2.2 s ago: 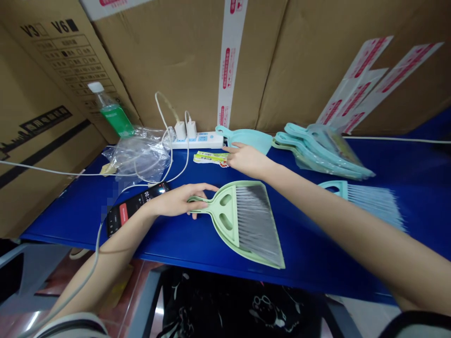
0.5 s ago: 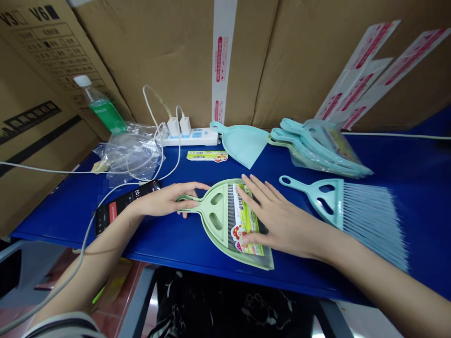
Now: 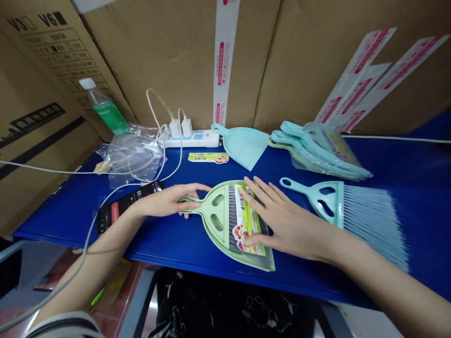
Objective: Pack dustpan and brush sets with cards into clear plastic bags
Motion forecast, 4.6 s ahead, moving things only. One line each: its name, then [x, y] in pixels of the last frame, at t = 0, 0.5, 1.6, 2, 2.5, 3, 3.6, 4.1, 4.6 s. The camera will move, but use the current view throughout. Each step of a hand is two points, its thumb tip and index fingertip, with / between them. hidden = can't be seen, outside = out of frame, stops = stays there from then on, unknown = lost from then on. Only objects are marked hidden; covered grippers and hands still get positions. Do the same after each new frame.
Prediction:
green dustpan and brush set: [232, 220] [234, 224] [235, 197] [235, 196] [235, 194] [236, 194] [261, 169] [289, 187] [267, 203]
yellow printed label card: [249, 222] [251, 225] [253, 197] [252, 195] [253, 193] [254, 193] [286, 170] [316, 189] [291, 203]
clear plastic bag: [133, 155] [133, 155] [130, 152] [130, 150] [132, 148] [135, 144] [155, 157] [194, 202] [206, 208]
left hand: [201, 206]/[213, 192] [205, 209]/[216, 195] [158, 170]/[157, 164] [153, 169]/[151, 163] [157, 168]/[155, 169] [146, 159]/[151, 151] [151, 181]/[166, 182] [170, 227]/[184, 227] [210, 210]/[201, 212]
right hand: [241, 242]/[235, 189] [252, 183]/[249, 191] [250, 187]/[242, 166] [250, 188]/[242, 163] [251, 186]/[244, 162] [253, 183]/[246, 162] [286, 158]/[281, 134] [313, 174]/[300, 149] [291, 187]/[275, 165]

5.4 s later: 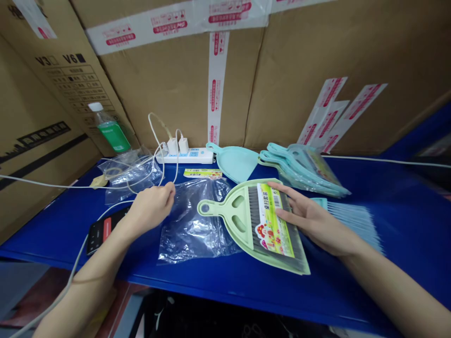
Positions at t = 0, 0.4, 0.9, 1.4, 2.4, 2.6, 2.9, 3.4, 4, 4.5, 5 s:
green dustpan and brush set: [251, 220] [251, 219] [247, 220] [240, 223] [220, 218] [213, 218] [211, 217] [213, 219] [214, 224] [219, 219] [225, 212]
yellow printed label card: [273, 221] [273, 221] [267, 221] [258, 222] [237, 220] [228, 219] [227, 219] [229, 222] [226, 229] [224, 234] [234, 228]
clear plastic bag: [196, 223] [197, 221] [209, 224] [215, 223] [221, 225] [222, 226] [222, 226] [223, 228] [221, 236] [223, 237] [231, 232]
left hand: [172, 194]/[172, 201] [172, 199]/[179, 197] [192, 205]/[197, 202] [195, 206]/[190, 204] [173, 197]/[176, 198] [166, 194]/[171, 196] [165, 194]/[170, 197] [178, 205]/[188, 202] [178, 200]/[196, 197] [198, 204]/[198, 204] [217, 293]/[235, 247]
right hand: [273, 205]/[261, 183] [272, 205]/[261, 184] [268, 208]/[257, 187] [261, 207]/[250, 189] [254, 225]/[245, 208] [252, 230]/[245, 213] [254, 226]/[247, 216] [255, 226]/[246, 220] [258, 202]/[249, 191] [263, 225]/[244, 205] [283, 241]/[266, 239]

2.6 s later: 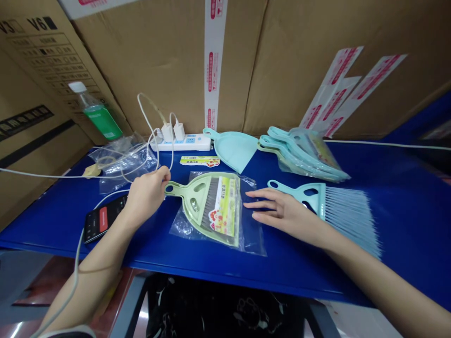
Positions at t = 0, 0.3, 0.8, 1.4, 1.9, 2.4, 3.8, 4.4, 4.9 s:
green dustpan and brush set: [209, 205] [208, 204] [210, 207] [211, 211] [215, 206] [222, 199] stops
yellow printed label card: [225, 206] [224, 206] [225, 208] [223, 216] [221, 220] [230, 214] [225, 214] stops
clear plastic bag: [218, 212] [218, 212] [220, 214] [218, 222] [220, 223] [227, 218] [223, 204] stops
left hand: [161, 182]/[166, 185] [160, 182]/[165, 185] [173, 193]/[184, 190] [173, 188]/[192, 185] [193, 192]/[194, 191] [213, 276]/[231, 232] [204, 210]/[203, 213] [200, 206]/[206, 210] [201, 206]/[205, 212]
right hand: [249, 216]/[242, 199] [250, 212]/[243, 202] [252, 212]/[243, 207] [255, 189]/[246, 178] [260, 210]/[241, 191] [279, 225]/[262, 224] [246, 217]/[249, 230] [246, 213]/[247, 224] [250, 211]/[239, 215]

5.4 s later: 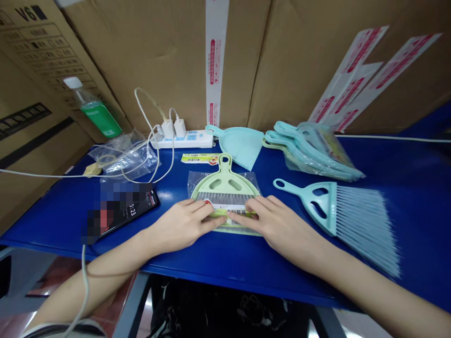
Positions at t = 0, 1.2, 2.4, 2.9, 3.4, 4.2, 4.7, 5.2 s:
left hand: [210, 220]/[222, 218] [196, 212]/[206, 214] [209, 212]/[195, 214] [208, 212]/[228, 212] [190, 209]/[205, 215] [186, 205]/[193, 216] [204, 208]/[196, 214] [192, 211]/[208, 217]
right hand: [254, 213]/[227, 212] [256, 219]/[238, 221] [251, 209]/[263, 220] [262, 209]/[259, 211] [265, 210]/[264, 214] [266, 212]/[270, 216] [238, 227]/[227, 217] [247, 223]/[238, 222]

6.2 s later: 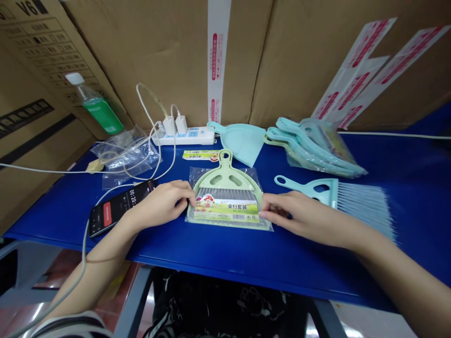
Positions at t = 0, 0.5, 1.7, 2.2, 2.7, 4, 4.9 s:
green dustpan and brush set: [226, 193] [227, 193] hidden hidden hidden [339, 141] [339, 141]
yellow printed label card: [226, 209] [228, 209] hidden hidden hidden [344, 130] hidden
clear plastic bag: [228, 199] [229, 199] hidden hidden hidden [356, 148] [356, 148]
light blue dustpan: [242, 142] [242, 142] [242, 142] [242, 142] [242, 142] [242, 142] [235, 153]
light blue hand brush: [338, 197] [338, 197] [338, 197] [338, 197] [338, 197] [338, 197] [347, 214]
left hand: [184, 199]/[194, 210] [184, 201]/[194, 214] [206, 233]/[216, 255] [202, 230]/[205, 255] [205, 220]/[211, 242] [204, 209]/[213, 225] [229, 173]/[231, 178]
right hand: [256, 211]/[270, 222] [255, 199]/[278, 217] unknown

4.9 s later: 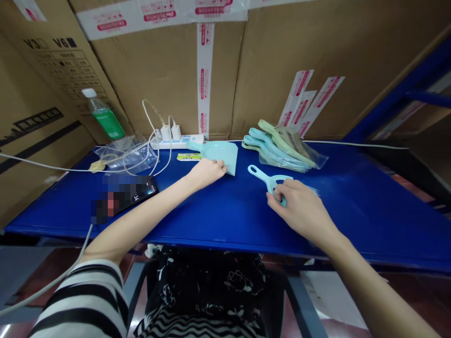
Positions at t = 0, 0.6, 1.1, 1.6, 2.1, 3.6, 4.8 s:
yellow printed label card: [190, 157] [190, 157] [190, 157] [190, 157] [190, 157] [194, 157] [227, 191]
light blue dustpan: [220, 154] [218, 200] stops
light blue hand brush: [290, 190] [224, 183] [217, 182] [217, 189] [218, 191] [213, 197] [215, 196]
left hand: [215, 169]/[217, 174] [196, 184]/[192, 184] [184, 176]/[187, 176] [193, 176]/[189, 182] [194, 181]/[195, 185] [191, 189]/[191, 190] [190, 190]/[192, 191]
right hand: [267, 192]/[281, 205] [209, 188]/[217, 195] [199, 194]/[205, 198] [208, 200]/[197, 185] [207, 201]/[195, 185] [210, 157]/[205, 162] [228, 206]/[228, 207]

